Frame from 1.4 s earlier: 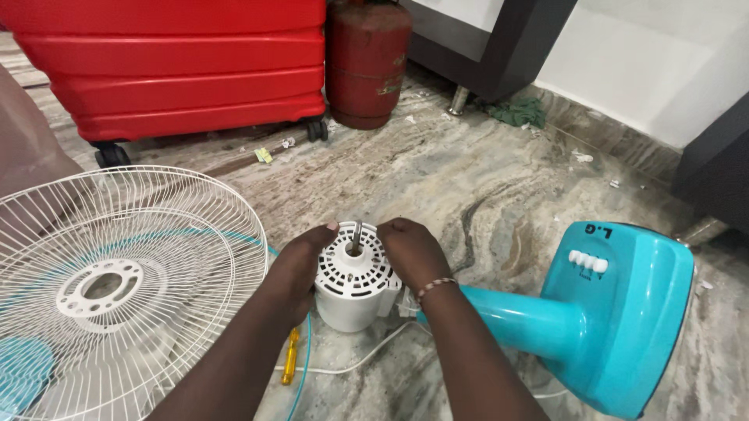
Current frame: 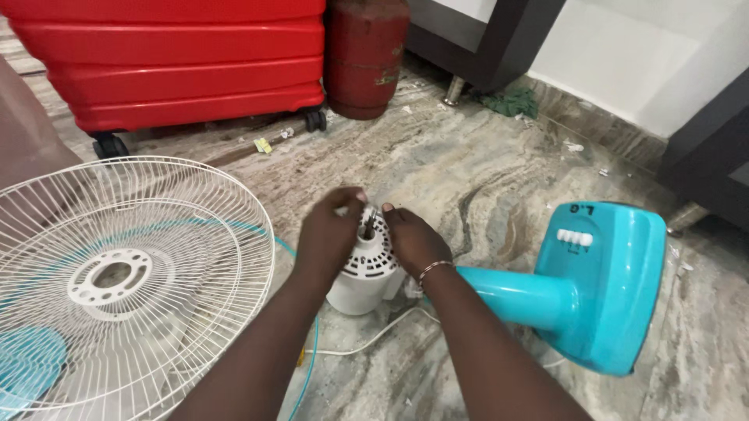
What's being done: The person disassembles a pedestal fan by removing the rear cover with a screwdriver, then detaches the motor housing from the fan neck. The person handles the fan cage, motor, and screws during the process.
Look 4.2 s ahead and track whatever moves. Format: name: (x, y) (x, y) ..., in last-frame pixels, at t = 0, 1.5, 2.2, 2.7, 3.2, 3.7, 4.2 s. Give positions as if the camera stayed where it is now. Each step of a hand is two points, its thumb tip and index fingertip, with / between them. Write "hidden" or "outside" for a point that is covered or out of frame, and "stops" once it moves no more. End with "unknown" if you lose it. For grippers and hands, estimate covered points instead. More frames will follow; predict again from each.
turquoise fan body with white motor housing: (482, 289) (486, 297) (488, 298) (487, 260) (476, 256) (472, 263) (476, 265)
left hand: (351, 206)/(353, 207) (359, 212)/(362, 212) (362, 212)/(366, 210) (361, 238)/(358, 213) (342, 239)/(342, 218) (342, 240)/(346, 220) (333, 239)/(342, 217)
right hand: (388, 210)/(388, 227) (395, 222)/(396, 239) (398, 225)/(396, 229) (402, 221)/(396, 226) (430, 244)/(424, 237) (433, 296)/(426, 252) (430, 291)/(429, 250)

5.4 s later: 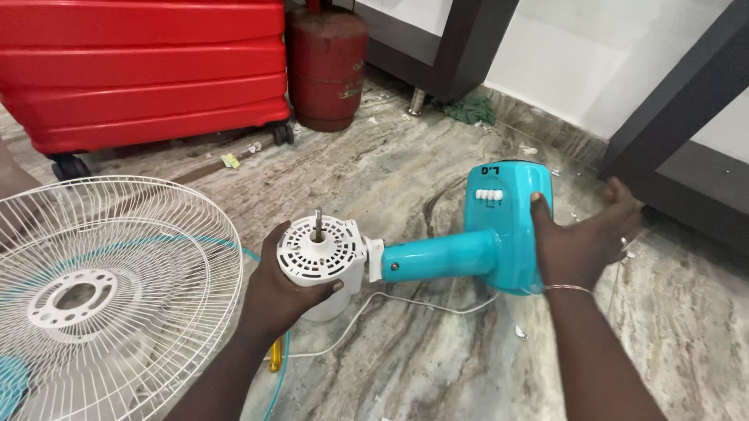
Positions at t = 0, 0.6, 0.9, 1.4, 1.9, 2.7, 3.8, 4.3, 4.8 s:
turquoise fan body with white motor housing: (421, 260) (416, 244) (415, 247) (407, 241) (419, 244) (456, 253) (449, 222) (452, 214) (437, 204)
small white plastic oscillation knob: outside outside outside outside outside outside (336, 296) (346, 298) (350, 291)
left hand: (337, 288)/(288, 226) (333, 288)/(280, 228) (333, 286)/(276, 228) (323, 278)/(269, 226) (355, 278)/(287, 227) (396, 379)/(373, 342) (333, 307)/(333, 293) (347, 309)/(347, 292) (352, 304)/(350, 285)
right hand: (532, 210)/(602, 197) (501, 244)/(522, 219) (500, 233)/(525, 219) (491, 229)/(519, 212) (460, 225)/(504, 195) (347, 265)/(398, 232) (406, 231)/(402, 221) (427, 219)/(419, 216) (423, 217)/(415, 215)

